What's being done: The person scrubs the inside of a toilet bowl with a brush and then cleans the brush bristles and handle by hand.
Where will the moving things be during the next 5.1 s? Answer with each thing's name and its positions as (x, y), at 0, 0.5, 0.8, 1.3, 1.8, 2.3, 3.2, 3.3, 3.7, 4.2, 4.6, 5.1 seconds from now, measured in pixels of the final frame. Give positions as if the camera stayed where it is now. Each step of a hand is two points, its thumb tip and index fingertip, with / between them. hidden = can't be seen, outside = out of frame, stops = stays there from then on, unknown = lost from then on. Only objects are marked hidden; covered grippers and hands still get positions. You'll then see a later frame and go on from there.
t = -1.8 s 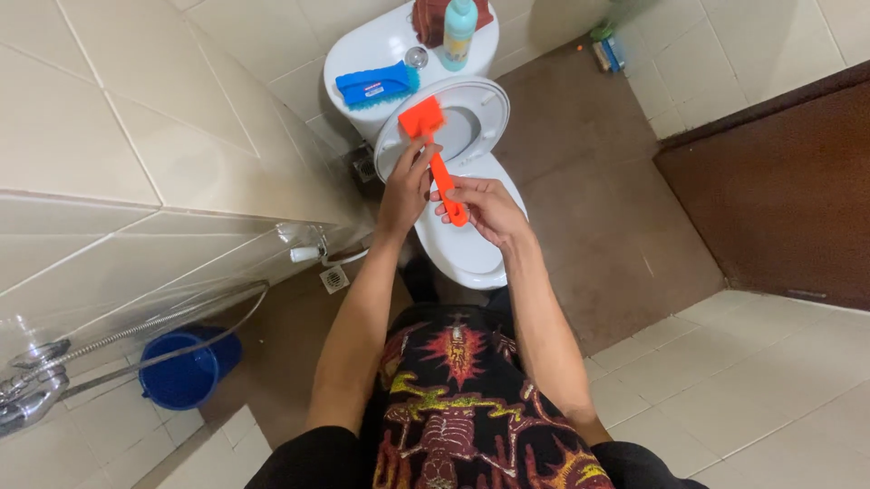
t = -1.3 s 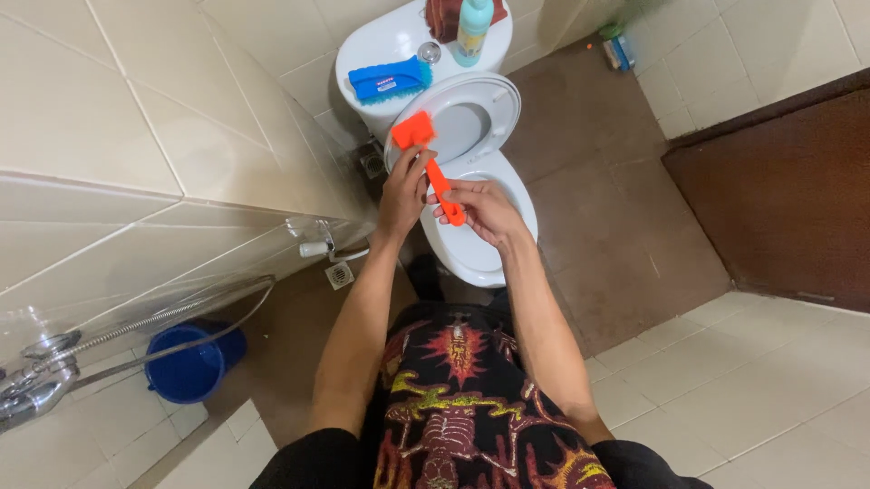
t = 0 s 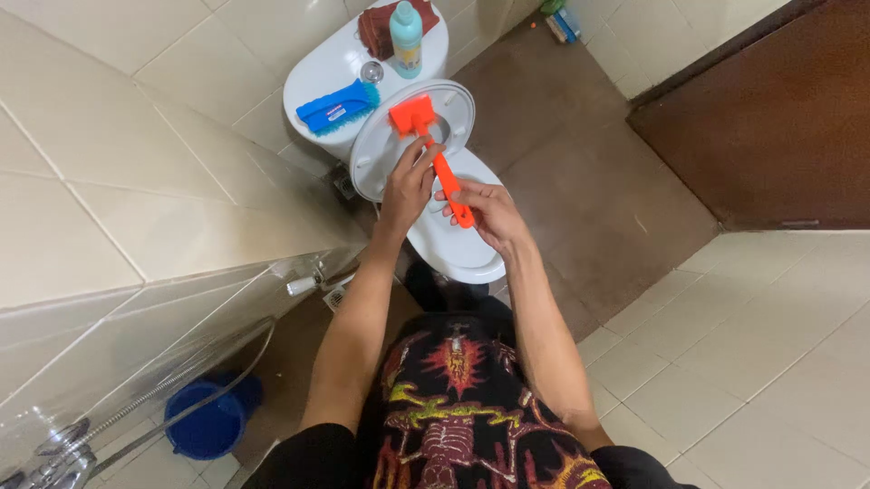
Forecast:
orange long-handled toilet brush: (438, 159) (471, 140) (484, 140) (491, 161) (492, 166) (495, 167) (487, 170) (486, 168) (480, 168) (485, 169) (490, 174) (495, 173)
left hand: (427, 168)/(440, 147) (462, 152)/(475, 129) (476, 152)/(489, 132) (483, 172)/(494, 156) (484, 177)/(495, 163) (484, 177)/(496, 163) (479, 180)/(490, 163) (477, 179)/(489, 163) (468, 182)/(485, 165) (473, 182)/(490, 166) (482, 182)/(494, 170) (487, 178)/(498, 167)
right hand: (457, 193)/(443, 185) (482, 175)/(468, 167) (495, 173)/(480, 168) (500, 190)/(487, 186) (503, 196)/(491, 189) (503, 192)/(491, 188) (495, 194)/(484, 189) (495, 193)/(483, 188) (486, 195)/(475, 190) (488, 195)/(478, 191) (495, 196)/(483, 195) (500, 195)/(489, 195)

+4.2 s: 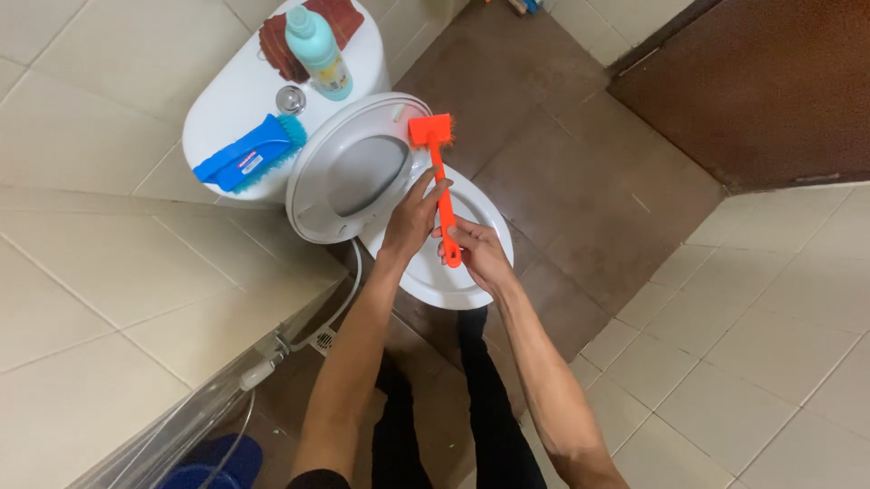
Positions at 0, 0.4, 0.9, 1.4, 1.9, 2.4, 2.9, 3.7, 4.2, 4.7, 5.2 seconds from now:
orange long-handled toilet brush: (443, 189) (454, 190) (460, 188) (456, 189) (448, 172) (441, 166) (441, 169) (445, 186) (452, 186) (453, 182) (449, 191)
left hand: (429, 207)/(449, 183) (444, 201)/(458, 183) (450, 195)/(462, 178) (448, 193)/(459, 175) (437, 174)/(447, 152) (429, 171)/(440, 150) (429, 174)/(441, 152) (436, 192)/(446, 171) (442, 193)/(454, 173) (444, 187)/(455, 168) (441, 196)/(451, 178)
right hand: (452, 227)/(437, 221) (463, 221)/(448, 221) (471, 221)/(455, 222) (470, 227)/(453, 223) (462, 205)/(445, 199) (453, 190)/(439, 191) (453, 192)/(439, 192) (462, 223)/(445, 215) (467, 224)/(450, 216) (463, 214)/(448, 209) (459, 218)/(445, 214)

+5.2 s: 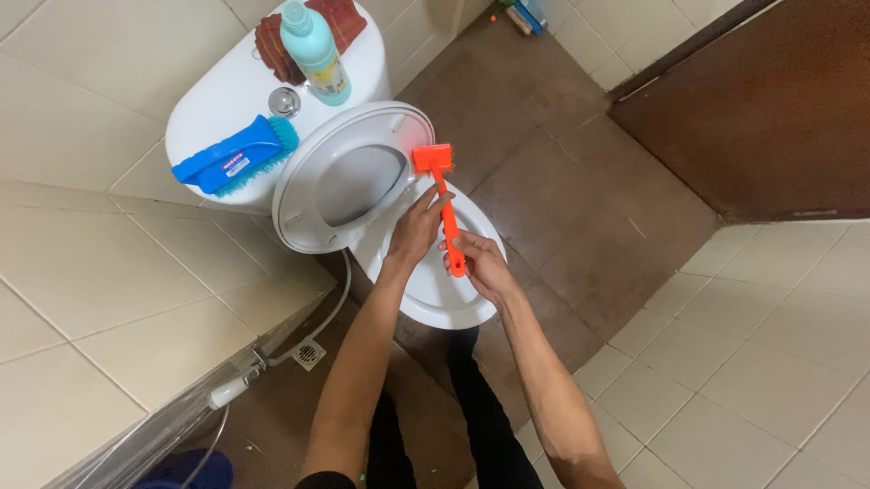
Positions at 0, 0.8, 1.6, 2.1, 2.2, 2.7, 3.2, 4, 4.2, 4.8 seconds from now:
orange long-handled toilet brush: (447, 209) (436, 219) (367, 247) (296, 296) (289, 312) (281, 366) (279, 373) (294, 362) (291, 359) (286, 355)
left hand: (439, 214)/(450, 196) (428, 228)/(440, 204) (359, 251)/(369, 221) (293, 302)/(296, 270) (282, 316)/(283, 286) (275, 368)/(278, 342) (274, 380)/(273, 353) (295, 364)/(293, 344) (290, 359)/(295, 339) (289, 354)/(291, 337)
right hand: (457, 239)/(443, 234) (451, 263)/(434, 254) (390, 303)/(369, 288) (326, 356)/(307, 338) (319, 368)/(300, 356) (309, 413)/(297, 391) (309, 421)/(297, 403) (332, 401)/(321, 393) (323, 398)/(313, 385) (315, 405)/(305, 387)

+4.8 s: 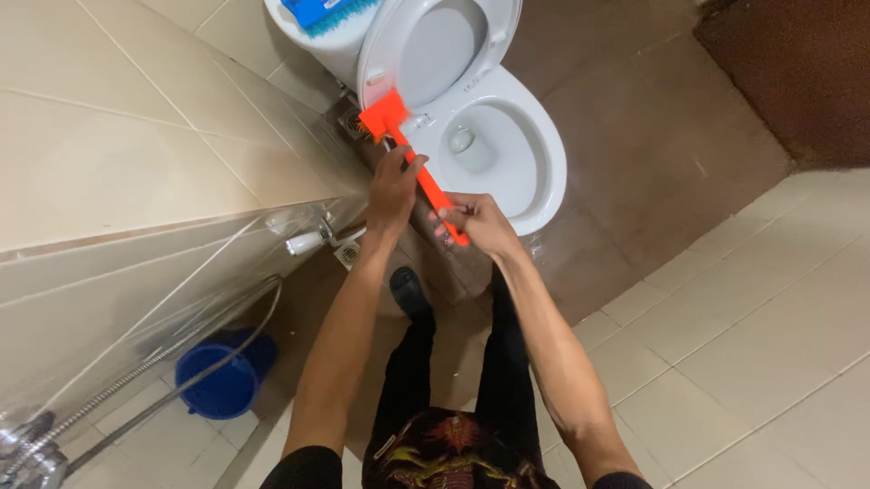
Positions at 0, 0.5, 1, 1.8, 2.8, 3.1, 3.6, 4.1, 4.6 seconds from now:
orange long-handled toilet brush: (419, 170) (423, 185) (435, 195) (423, 192) (421, 195) (422, 193) (421, 187) stops
left hand: (413, 175)/(421, 159) (412, 193)/(423, 172) (425, 201)/(435, 180) (414, 198)/(422, 171) (413, 194)/(422, 177) (414, 196)/(423, 179) (411, 192)/(423, 172) (412, 190)/(423, 172) (418, 197)/(431, 176)
right hand: (443, 211)/(431, 199) (441, 219)/(434, 210) (452, 224)/(445, 216) (443, 228)/(433, 216) (440, 227)/(432, 218) (443, 229)/(434, 219) (445, 229)/(436, 215) (448, 232)/(439, 215) (461, 226)/(455, 206)

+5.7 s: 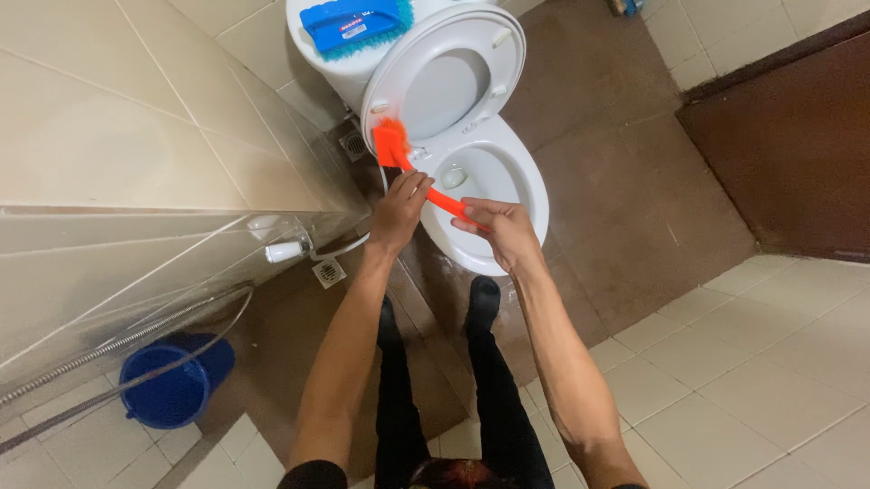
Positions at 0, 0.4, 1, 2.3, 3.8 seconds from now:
orange long-handled toilet brush: (421, 185) (422, 187) (422, 186) (424, 192) (429, 203)
left hand: (418, 197)/(428, 180) (420, 199)/(433, 186) (422, 201)/(431, 185) (412, 203)/(427, 186) (420, 212)/(434, 198)
right hand: (471, 207)/(463, 201) (474, 213)/(467, 203) (474, 214)/(468, 203) (472, 215)/(458, 205) (470, 215)/(456, 219)

